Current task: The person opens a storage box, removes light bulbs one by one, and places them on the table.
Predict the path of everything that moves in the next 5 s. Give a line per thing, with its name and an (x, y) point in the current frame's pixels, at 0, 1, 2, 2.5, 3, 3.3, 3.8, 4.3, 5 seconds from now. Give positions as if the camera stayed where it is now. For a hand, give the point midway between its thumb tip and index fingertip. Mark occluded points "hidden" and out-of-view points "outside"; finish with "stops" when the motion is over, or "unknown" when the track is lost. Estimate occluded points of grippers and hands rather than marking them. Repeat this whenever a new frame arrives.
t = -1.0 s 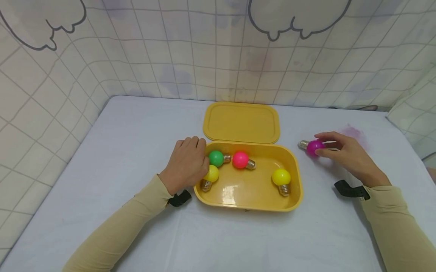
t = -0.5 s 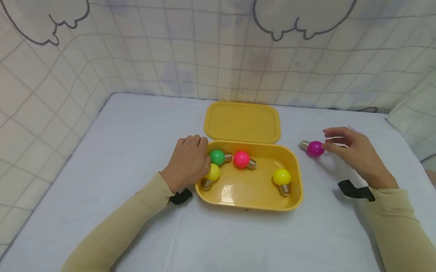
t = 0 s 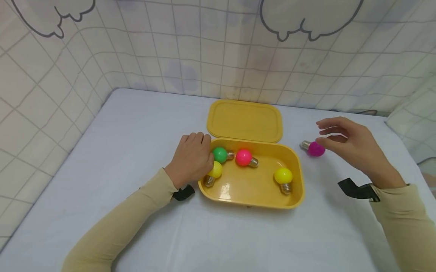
pink light bulb: (245, 158) (245, 158) (245, 158) (245, 159) (243, 166) (244, 167) stops
right hand: (313, 133) (266, 148) (247, 155) (243, 160) (240, 165) (241, 166) (242, 167) stops

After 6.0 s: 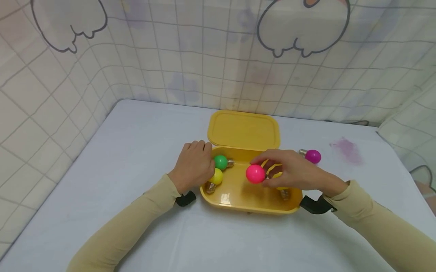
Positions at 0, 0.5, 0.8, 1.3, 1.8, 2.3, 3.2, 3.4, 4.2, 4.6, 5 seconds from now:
pink light bulb: (257, 174) (265, 171) (271, 168) (284, 160) (298, 154) (315, 145) (330, 141) (331, 142) (332, 147) (330, 150) (329, 151)
right hand: (255, 174) (262, 173) (268, 170) (279, 161) (293, 155) (311, 147) (325, 143) (325, 143) (327, 148) (325, 151) (324, 153)

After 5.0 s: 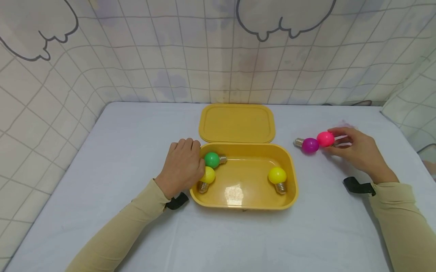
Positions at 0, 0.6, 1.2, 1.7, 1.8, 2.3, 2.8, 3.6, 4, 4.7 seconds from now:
right hand: (321, 141) (321, 142) (326, 138) (329, 132) (328, 130) (316, 131) (295, 141) (277, 158) (271, 163) (265, 169)

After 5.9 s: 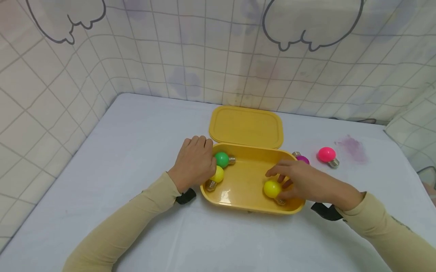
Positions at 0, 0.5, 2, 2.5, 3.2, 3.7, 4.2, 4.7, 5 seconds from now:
yellow light bulb: (273, 190) (269, 194) (267, 201) (267, 201) (265, 201) (263, 200) (261, 200) stops
right hand: (269, 187) (266, 192) (266, 193) (265, 194) (264, 197) stops

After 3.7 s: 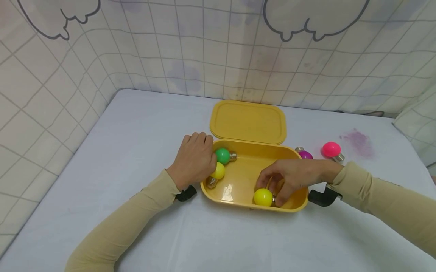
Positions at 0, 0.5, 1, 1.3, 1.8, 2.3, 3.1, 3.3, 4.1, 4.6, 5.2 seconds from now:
yellow light bulb: (264, 198) (263, 198) (263, 198) (263, 195) (264, 187) (270, 183) (284, 172) (286, 171) (302, 163) (312, 158) (333, 148)
right hand: (264, 195) (262, 194) (262, 194) (263, 193) (264, 185) (269, 180) (282, 170) (285, 170) (299, 164) (310, 159) (328, 149)

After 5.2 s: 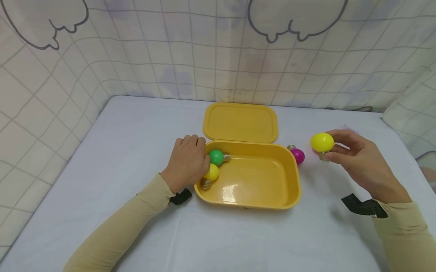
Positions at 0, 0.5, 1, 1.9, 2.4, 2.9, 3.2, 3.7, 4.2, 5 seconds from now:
yellow light bulb: (322, 144) (322, 145) (318, 148) (314, 152) (314, 154) (310, 157) (309, 157) (308, 157) (308, 157) hidden
right hand: (318, 146) (317, 146) (314, 149) (311, 153) (310, 154) (308, 157) (309, 157) (311, 156) (308, 156) (282, 157)

